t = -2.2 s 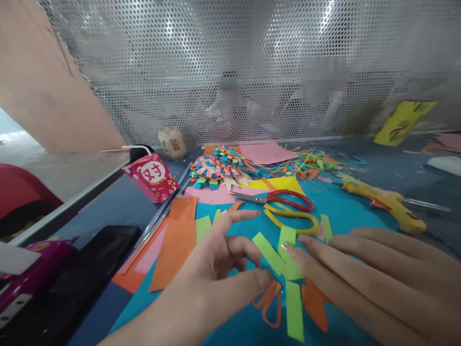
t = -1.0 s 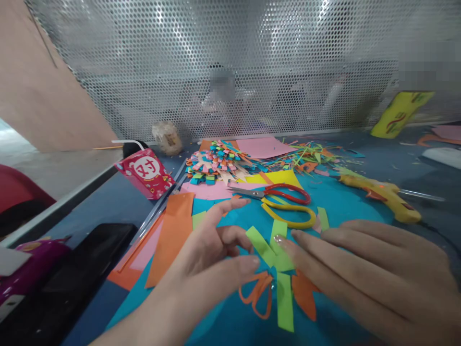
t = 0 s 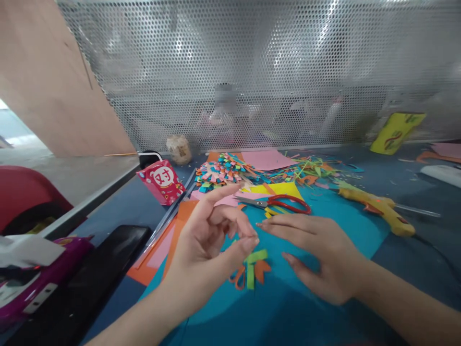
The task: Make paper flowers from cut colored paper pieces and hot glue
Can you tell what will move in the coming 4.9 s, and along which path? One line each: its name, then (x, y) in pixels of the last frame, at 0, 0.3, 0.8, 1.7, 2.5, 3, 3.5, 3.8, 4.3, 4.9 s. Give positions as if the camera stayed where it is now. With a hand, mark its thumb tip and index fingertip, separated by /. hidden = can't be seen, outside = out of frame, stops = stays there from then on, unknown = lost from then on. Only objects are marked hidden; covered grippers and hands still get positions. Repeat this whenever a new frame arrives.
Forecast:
left hand: (253, 232)/(239, 188) (270, 252)/(251, 191) (274, 271)/(266, 209) (281, 280)/(260, 207) (281, 275)/(257, 202) (270, 255)/(253, 199) (267, 252)/(250, 197) (270, 253)/(249, 196) (256, 233)/(246, 196) (236, 226)/(242, 216)
right hand: (288, 254)/(265, 231) (288, 260)/(276, 258) (282, 286)/(289, 274) (289, 291)/(288, 268) (283, 285)/(292, 279) (290, 264)/(274, 262) (286, 263)/(276, 263) (284, 264)/(278, 265) (286, 256)/(287, 263) outside

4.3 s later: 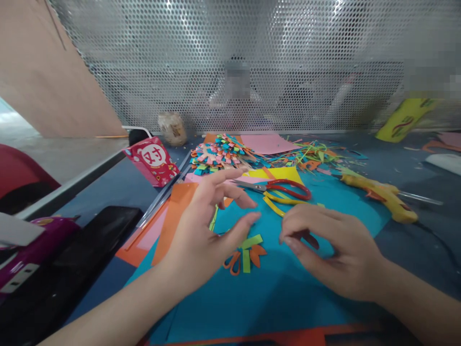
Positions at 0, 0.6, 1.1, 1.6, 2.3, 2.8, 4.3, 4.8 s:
green and orange paper flower: (246, 253) (246, 253) (246, 253) (246, 253) (246, 253) (246, 253) (243, 253) (257, 228)
left hand: (254, 216)/(245, 174) (232, 209)/(239, 199) (244, 213)/(236, 212) (177, 195)/(177, 176) (104, 235)/(89, 211) (101, 234)/(37, 194) (107, 233)/(2, 196) (106, 233)/outside
right hand: (286, 240)/(286, 248) (297, 336)/(275, 337) outside (261, 268)/(246, 248) (249, 293)/(233, 257) (252, 290)/(234, 257) (266, 264)/(243, 259) (269, 225)/(251, 227)

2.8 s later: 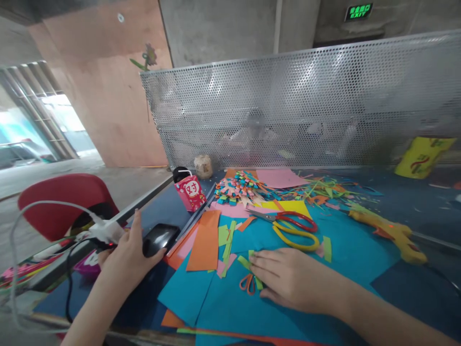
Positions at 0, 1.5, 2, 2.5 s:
green and orange paper flower: (252, 276) (254, 264) (265, 247) (264, 248)
left hand: (160, 241)/(137, 211) (162, 241)/(125, 211) (160, 241)/(122, 211) (172, 236)/(155, 217)
right hand: (260, 295)/(248, 270) (269, 272)/(254, 269) (272, 244)/(260, 246) (275, 233)/(278, 253)

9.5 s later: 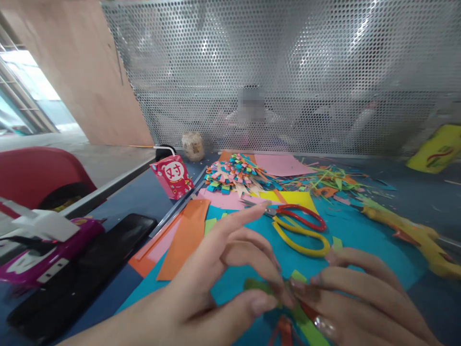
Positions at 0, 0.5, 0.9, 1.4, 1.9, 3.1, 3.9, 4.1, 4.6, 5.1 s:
green and orange paper flower: (290, 306) (288, 311) (289, 306) (266, 270) (250, 302) (250, 302) (250, 302) (250, 302) (250, 302) (242, 285)
left hand: (270, 302)/(277, 211) (288, 335)/(279, 201) (279, 326)/(263, 188) (255, 244)/(252, 185) (267, 257)/(266, 205) (237, 281)/(278, 266) (230, 270)/(270, 244) (232, 265)/(270, 246) (231, 265)/(271, 248) (235, 269)/(270, 240)
right hand: (340, 320)/(303, 322) (328, 320)/(301, 326) (328, 315)/(304, 326) (293, 270)/(273, 265) (294, 277)/(287, 254) outside/(321, 318) outside outside/(352, 333) outside/(311, 339) (271, 298)/(249, 291)

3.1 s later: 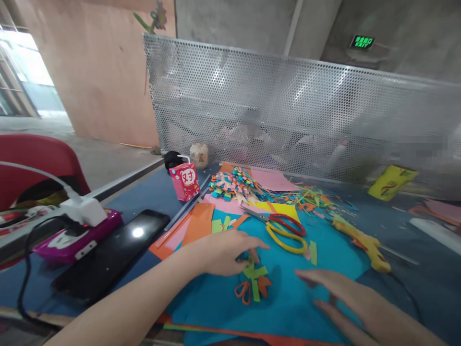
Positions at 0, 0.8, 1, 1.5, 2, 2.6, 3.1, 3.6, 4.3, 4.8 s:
green and orange paper flower: (254, 280) (254, 280) (254, 280) (254, 280) (248, 263) (256, 231) (259, 233) (260, 233) (258, 233) (261, 237)
left hand: (243, 262)/(272, 252) (237, 255)/(267, 238) (238, 252)/(267, 239) (237, 252)/(267, 241) (241, 254)/(267, 234) (257, 226)/(252, 204) (260, 229)/(253, 206) (262, 230)/(250, 204) (260, 228)/(247, 205) (259, 224)/(248, 208)
right hand: (316, 309)/(299, 281) (329, 320)/(312, 322) (343, 333)/(317, 293) (313, 320)/(293, 296) (268, 270)/(253, 266) (266, 225)/(265, 216) (266, 233)/(268, 219) (265, 232)/(269, 222) (263, 233)/(267, 232) (268, 229)/(270, 232)

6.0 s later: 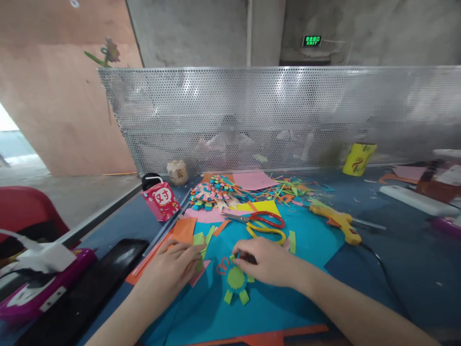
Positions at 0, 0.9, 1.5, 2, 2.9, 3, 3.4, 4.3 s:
short light green paper strip: (292, 241) (293, 244) (262, 220) (246, 231) (228, 213) (225, 211) (219, 206) (206, 203)
red and yellow handled scissors: (258, 222) (258, 222) (258, 222) (258, 222) (258, 222) (255, 225) (254, 222) (250, 235)
left hand: (195, 257)/(206, 250) (208, 252)/(210, 243) (249, 240)/(247, 221) (233, 236)/(238, 234) (224, 220)/(223, 219) (221, 218)/(223, 211) (213, 211)/(214, 207) (213, 207)/(212, 211)
right hand: (235, 263)/(233, 265) (298, 242)/(289, 233) (267, 220)/(271, 211) (253, 229)/(256, 222) (265, 232)/(258, 220) (265, 233)/(258, 223) (272, 224)/(258, 216) (243, 237)/(248, 230)

